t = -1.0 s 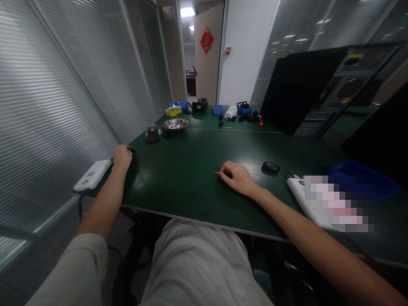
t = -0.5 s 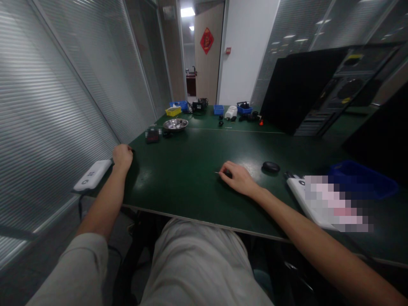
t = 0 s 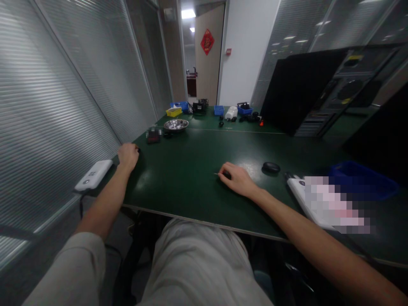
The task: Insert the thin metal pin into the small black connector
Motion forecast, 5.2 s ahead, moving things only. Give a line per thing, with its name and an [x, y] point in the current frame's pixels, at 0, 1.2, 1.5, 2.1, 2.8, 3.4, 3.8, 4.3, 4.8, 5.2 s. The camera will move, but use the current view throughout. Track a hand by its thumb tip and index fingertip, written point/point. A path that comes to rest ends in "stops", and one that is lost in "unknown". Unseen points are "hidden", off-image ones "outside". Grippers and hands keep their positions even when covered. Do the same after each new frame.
small black connector: [138, 150] [202, 174] [202, 174] [201, 174] [201, 173] [200, 171] [201, 172] [201, 173] [196, 166] [161, 149]
left hand: [142, 148]/[142, 148] [208, 178]/[211, 176] [208, 178]/[210, 176] [208, 178]/[209, 176] [207, 179]/[210, 176] [204, 173]/[207, 172] [205, 177]/[209, 174] [204, 177]/[210, 172] [197, 168]/[202, 165] [163, 151]/[165, 148]
right hand: [221, 175]/[222, 176] [217, 178]/[218, 178] [216, 178]/[217, 178] [216, 178]/[216, 178] [212, 178]/[212, 178] [213, 178]/[214, 178] [216, 174]/[215, 176] [220, 169]/[215, 169] stops

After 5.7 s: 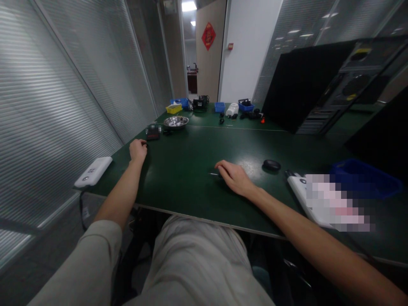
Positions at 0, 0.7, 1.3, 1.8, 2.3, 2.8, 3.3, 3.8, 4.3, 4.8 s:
small black connector: [145, 144] [143, 145] [144, 146] [144, 146] [142, 145] [139, 145] [138, 146] [206, 171] [204, 170] [203, 170]
left hand: [145, 145]/[146, 142] [142, 145]/[144, 144] [143, 145]/[144, 145] [141, 145]/[143, 145] [142, 146]/[144, 145] [139, 146]/[140, 145] [140, 145]/[140, 144] [210, 174]/[211, 173] stops
right hand: [220, 168]/[216, 169] [220, 168]/[216, 170] [219, 169]/[216, 170] [219, 169]/[215, 170] [218, 171]/[216, 172] [219, 171]/[216, 172] [230, 169]/[220, 162] [219, 171]/[219, 170] [220, 174]/[220, 175] [219, 175]/[219, 175]

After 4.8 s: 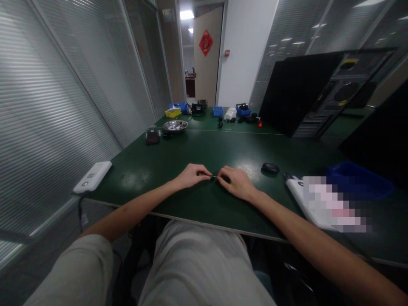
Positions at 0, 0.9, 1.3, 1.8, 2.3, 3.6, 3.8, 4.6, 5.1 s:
small black connector: [203, 174] [202, 168] [203, 170] [203, 170] [130, 155] [144, 151] [147, 151] [205, 175] [205, 174]
left hand: [210, 179]/[212, 177] [209, 172]/[212, 170] [209, 174]/[212, 172] [205, 173]/[208, 170] [132, 155]/[131, 152] unknown

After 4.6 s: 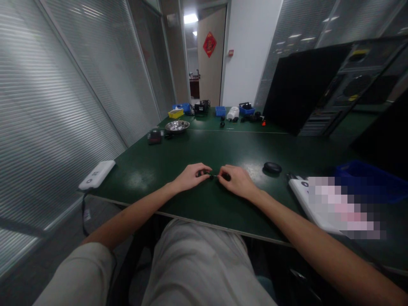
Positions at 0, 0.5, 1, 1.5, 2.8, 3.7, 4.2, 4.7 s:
small black connector: [203, 173] [203, 173] [202, 174] [202, 171] [156, 152] [136, 152] stops
left hand: [209, 177]/[212, 173] [209, 177]/[211, 175] [210, 178]/[212, 176] [210, 175]/[211, 173] [158, 154]/[161, 151] [135, 151]/[137, 150] unknown

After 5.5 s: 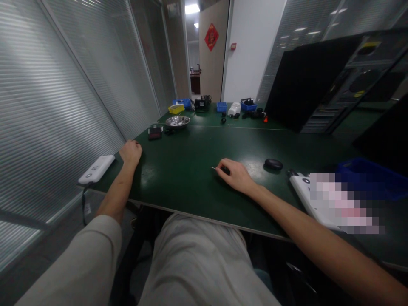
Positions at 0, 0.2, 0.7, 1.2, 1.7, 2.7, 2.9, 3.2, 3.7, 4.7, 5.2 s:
small black connector: [139, 145] [139, 146] [141, 144] [208, 166] [205, 166] [203, 166] [203, 166] [202, 164] [201, 165] [154, 147] [140, 145]
left hand: [138, 145]/[138, 145] [138, 145]/[138, 145] [141, 146]/[140, 143] [213, 171]/[217, 162] [211, 170]/[214, 168] [211, 173]/[213, 170] [212, 172]/[213, 170] [210, 167]/[213, 167] [207, 166]/[211, 167] [157, 147]/[159, 145] [141, 145]/[142, 143]

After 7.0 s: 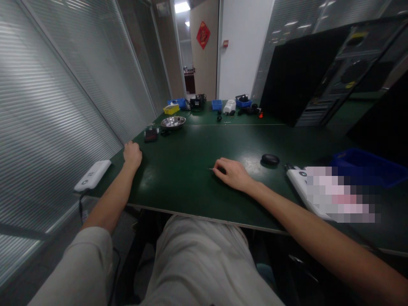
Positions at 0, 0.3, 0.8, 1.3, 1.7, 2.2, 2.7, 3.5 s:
thin metal pin with black handle: [219, 169] [219, 169] [219, 169] [221, 169] [220, 169] [219, 169] [216, 169] [220, 146]
small black connector: [139, 147] [139, 147] [178, 147] [203, 166] [201, 167] [200, 167] [201, 167] [198, 154]
left hand: [138, 149]/[138, 149] [137, 150]/[137, 150] [178, 149]/[182, 147] [207, 171]/[211, 165] [207, 171]/[209, 168] [207, 171]/[210, 169] [208, 171]/[210, 168] [204, 153]/[209, 153]
right hand: [215, 170]/[217, 171] [215, 170]/[217, 171] [215, 169]/[217, 171] [217, 169]/[220, 170] [216, 170]/[218, 172] [215, 171]/[216, 172] [213, 170]/[214, 171] [216, 144]/[216, 148]

